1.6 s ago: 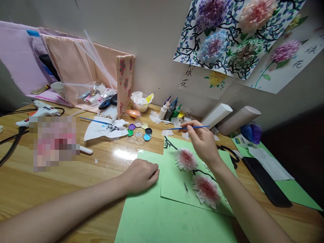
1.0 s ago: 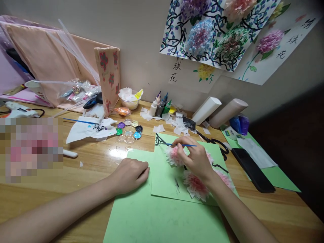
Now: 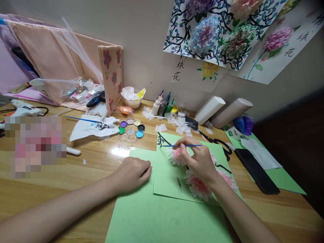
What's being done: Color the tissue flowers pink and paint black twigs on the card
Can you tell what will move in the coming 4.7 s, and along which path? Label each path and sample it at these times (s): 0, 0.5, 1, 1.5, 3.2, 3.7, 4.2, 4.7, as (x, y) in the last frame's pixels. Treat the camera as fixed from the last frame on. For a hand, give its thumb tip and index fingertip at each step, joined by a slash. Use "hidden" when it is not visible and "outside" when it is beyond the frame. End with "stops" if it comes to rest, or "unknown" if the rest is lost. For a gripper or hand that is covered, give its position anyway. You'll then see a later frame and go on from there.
thin blue paintbrush: (182, 146) (180, 145) (182, 145) (183, 146) (241, 125) (264, 121) (210, 126) (152, 123)
right hand: (181, 146)/(177, 148) (180, 145)/(176, 147) (181, 145)/(177, 147) (183, 145)/(179, 148) (239, 123)/(226, 124) (268, 119)/(249, 120) (214, 122)/(198, 124) (150, 119)/(146, 126)

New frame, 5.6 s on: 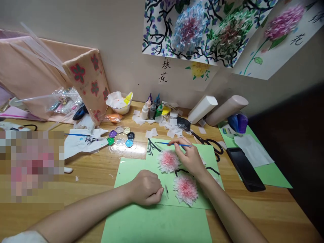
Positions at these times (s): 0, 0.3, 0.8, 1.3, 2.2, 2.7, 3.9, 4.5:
thin blue paintbrush: (175, 144) (175, 146) (174, 145) (178, 145) (185, 142) (188, 140) (139, 135) (186, 130)
right hand: (175, 144)/(169, 144) (176, 146)/(170, 147) (176, 145)/(171, 147) (182, 144)/(177, 146) (185, 139)/(179, 142) (189, 137)/(182, 139) (139, 135)/(134, 138) (185, 128)/(177, 129)

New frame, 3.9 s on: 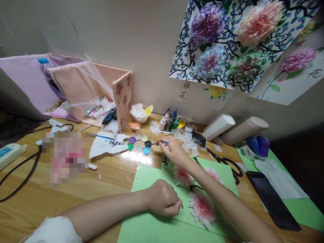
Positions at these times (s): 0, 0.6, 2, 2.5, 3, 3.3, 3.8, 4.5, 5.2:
thin blue paintbrush: (161, 143) (207, 144) (194, 155) (198, 154) (202, 152) (204, 152) (206, 152) (158, 143) (203, 147)
right hand: (161, 142)/(156, 145) (206, 142)/(197, 142) (195, 153)/(189, 156) (199, 152)/(193, 158) (204, 151)/(197, 154) (206, 150)/(200, 155) (209, 149)/(202, 153) (159, 142)/(154, 143) (205, 144)/(198, 145)

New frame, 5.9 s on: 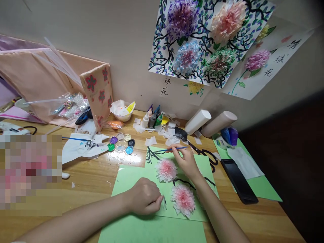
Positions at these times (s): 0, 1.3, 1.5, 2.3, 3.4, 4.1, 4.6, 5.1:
thin blue paintbrush: (175, 149) (181, 147) (182, 147) (180, 148) (180, 149) stops
right hand: (172, 148)/(167, 150) (182, 146)/(177, 149) (182, 146)/(175, 148) (181, 149)/(177, 149) stops

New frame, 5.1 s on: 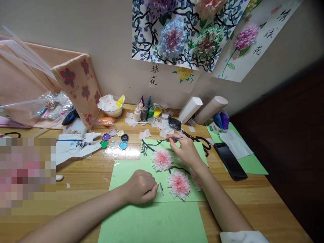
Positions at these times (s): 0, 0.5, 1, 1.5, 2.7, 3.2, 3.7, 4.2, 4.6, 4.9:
thin blue paintbrush: (170, 139) (171, 139) (172, 139) (174, 137) (154, 136) (135, 131) (180, 137) (176, 140) (178, 141) (181, 140)
right hand: (171, 140)/(167, 140) (171, 139)/(167, 141) (172, 139)/(168, 141) (174, 137)/(171, 140) (155, 135)/(148, 138) (134, 130)/(130, 137) (181, 134)/(176, 136) (176, 139)/(170, 140) (178, 139)/(172, 141) (183, 138)/(178, 140)

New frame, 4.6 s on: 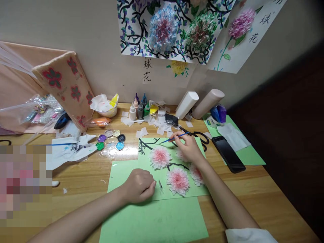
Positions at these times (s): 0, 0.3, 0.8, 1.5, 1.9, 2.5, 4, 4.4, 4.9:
thin blue paintbrush: (175, 138) (178, 137) (176, 139) (175, 138) (178, 138) (175, 140) (136, 133) (167, 140) (199, 155)
right hand: (175, 137)/(169, 138) (180, 135)/(174, 137) (175, 139)/(170, 143) (177, 137)/(173, 141) (179, 136)/(174, 141) (174, 140)/(171, 145) (137, 135)/(131, 135) (168, 142)/(160, 137) (199, 158)/(191, 152)

